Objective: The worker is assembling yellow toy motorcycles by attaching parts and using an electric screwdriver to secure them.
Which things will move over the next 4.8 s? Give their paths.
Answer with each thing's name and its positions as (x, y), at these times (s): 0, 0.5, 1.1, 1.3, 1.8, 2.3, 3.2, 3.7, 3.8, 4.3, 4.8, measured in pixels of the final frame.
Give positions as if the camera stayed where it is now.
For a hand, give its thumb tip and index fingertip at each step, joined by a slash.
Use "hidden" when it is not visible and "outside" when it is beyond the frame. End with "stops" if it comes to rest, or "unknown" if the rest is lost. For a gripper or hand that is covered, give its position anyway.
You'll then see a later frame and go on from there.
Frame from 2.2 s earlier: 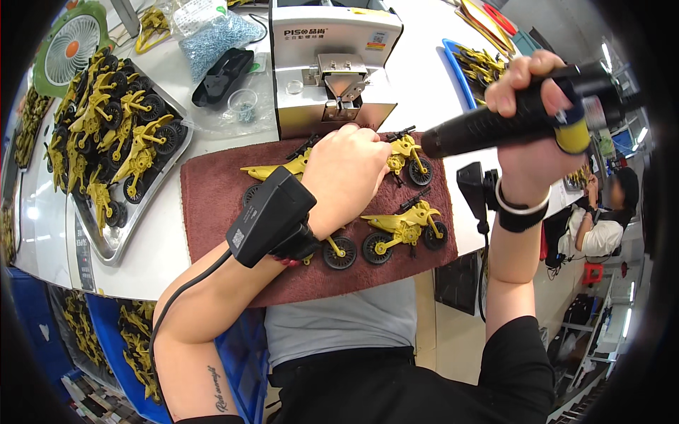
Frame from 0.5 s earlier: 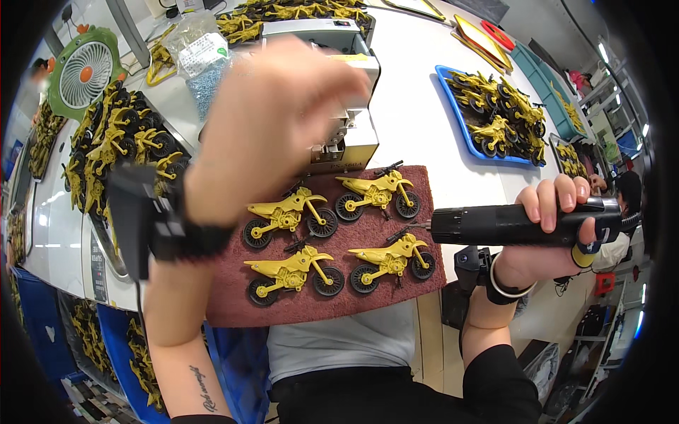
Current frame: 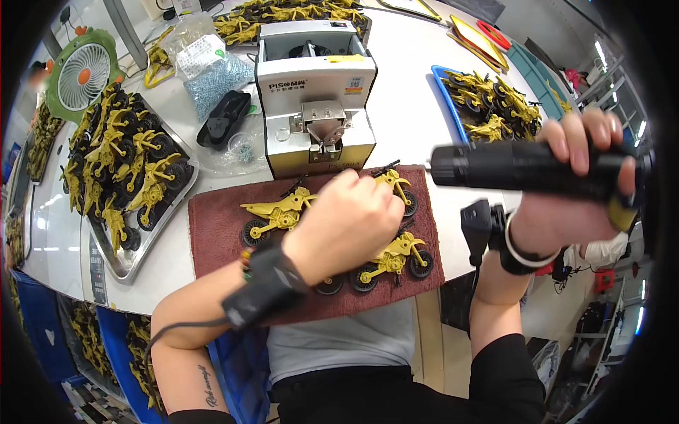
black electric screwdriver: (530, 167) (377, 68) (406, 105) (460, 129) (453, 124) (457, 119) (363, 83) (508, 143) (511, 156) (484, 171) (480, 172)
left hand: (380, 213)/(377, 204) (367, 209)/(371, 191) (365, 210)/(372, 183) (368, 208)/(376, 184) (362, 214)/(375, 187) (362, 216)/(374, 190) (363, 219)/(381, 186) (359, 221)/(412, 191) (357, 222)/(412, 193) (350, 225)/(408, 203) (357, 232)/(394, 209)
right hand: (625, 176)/(612, 133) outside (534, 26)/(463, 8) (514, 86)/(481, 66) (458, 89)/(450, 85) (486, 81)/(461, 64) (530, 40)/outside (601, 135)/(583, 101) (587, 140)/(572, 117) (530, 133)/(517, 129) (525, 132)/(511, 130)

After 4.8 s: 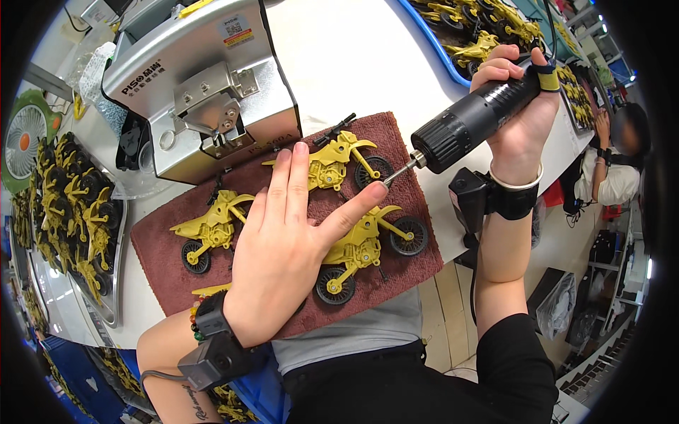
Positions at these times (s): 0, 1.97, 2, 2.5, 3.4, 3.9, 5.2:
black electric screwdriver: (481, 113) (461, 107) (462, 105) (469, 99) (435, 154) stops
left hand: (318, 223)/(361, 184) (310, 216)/(374, 176) (313, 217)/(375, 176) (380, 310)/(449, 270) (356, 353)/(389, 352) unknown
right hand: (538, 55)/(517, 52) (503, 49)/(486, 55) (505, 48)/(486, 54) (485, 19)/(460, 29) (544, 280)/(497, 300) (499, 276)/(476, 299) (486, 265)/(460, 294)

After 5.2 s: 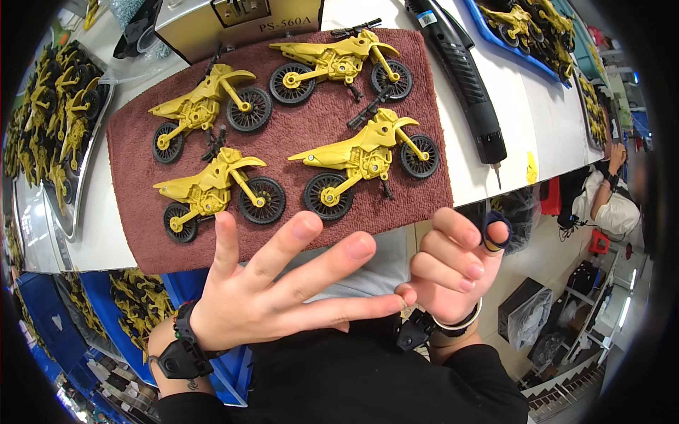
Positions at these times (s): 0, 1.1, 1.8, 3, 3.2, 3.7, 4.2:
left hand: (357, 311)/(402, 296) (355, 327)/(390, 286) (364, 314)/(399, 290) (356, 312)/(393, 292) (350, 314)/(389, 295) (361, 308)/(394, 280) (358, 306)/(390, 277)
right hand: (504, 215)/(477, 240) (557, 286)/(505, 304) (539, 221)/(517, 245) (533, 216)/(510, 244) (531, 219)/(510, 246) (522, 208)/(499, 232) (531, 209)/(512, 236)

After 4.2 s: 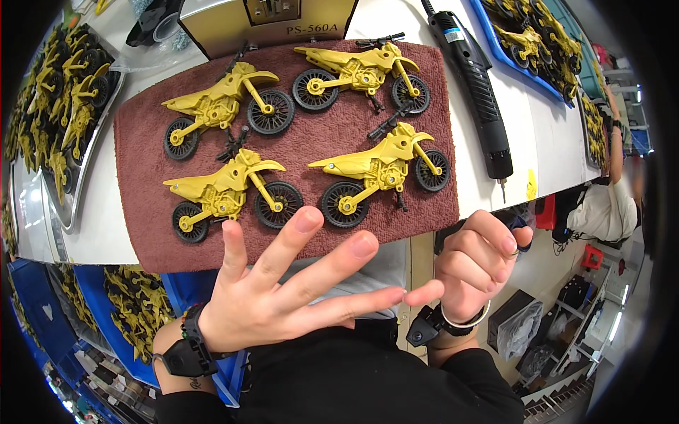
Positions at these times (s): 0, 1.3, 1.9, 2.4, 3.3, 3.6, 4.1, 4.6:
left hand: (364, 311)/(399, 283) (369, 315)/(361, 287) (347, 304)/(358, 297) (310, 277)/(317, 277) (376, 343)/(365, 307) (379, 352)/(403, 328) (376, 353)/(409, 342) (368, 365)/(399, 353)
right hand: (531, 224)/(513, 248) (492, 244)/(448, 275) (508, 326)/(453, 328) (462, 375)/(418, 352) (460, 288)/(427, 302) (440, 326)/(408, 311) (433, 349)/(402, 329) (439, 353)/(394, 322)

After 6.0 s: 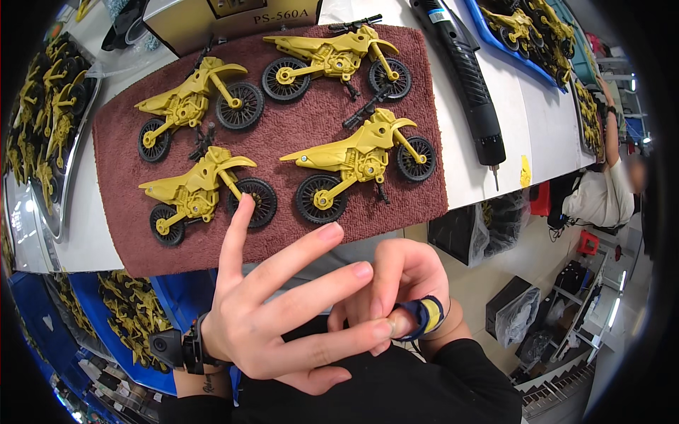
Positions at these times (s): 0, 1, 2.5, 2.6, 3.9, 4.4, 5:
left hand: (357, 385)/(371, 328) (356, 393)/(379, 334) (344, 353)/(357, 301) (341, 356)/(356, 307) (341, 342)/(365, 324) (350, 336)/(363, 307) (348, 340)/(367, 308)
right hand: (394, 336)/(382, 307) (514, 262)/(495, 262) (537, 338)/(514, 344) (534, 343)/(511, 343) (493, 220)/(462, 243) (485, 226)/(451, 248) (519, 227)/(485, 249)

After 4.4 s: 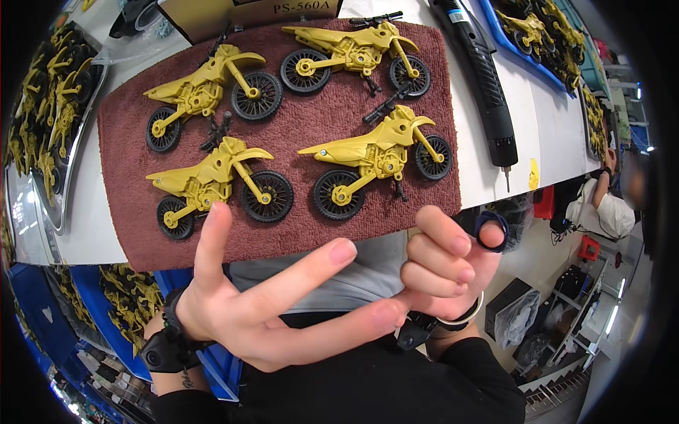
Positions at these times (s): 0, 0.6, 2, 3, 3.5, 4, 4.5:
left hand: (362, 334)/(381, 305) (360, 337)/(383, 306) (357, 346)/(392, 310) (363, 337)/(386, 300) (355, 316)/(369, 304) (355, 314)/(354, 297) (333, 240)/(333, 219)
right hand: (499, 227)/(466, 248) (531, 230)/(499, 249) (507, 212)/(476, 232) (515, 210)/(486, 231) (539, 304)/(497, 313) (452, 396)/(411, 368) (426, 364)/(405, 340)

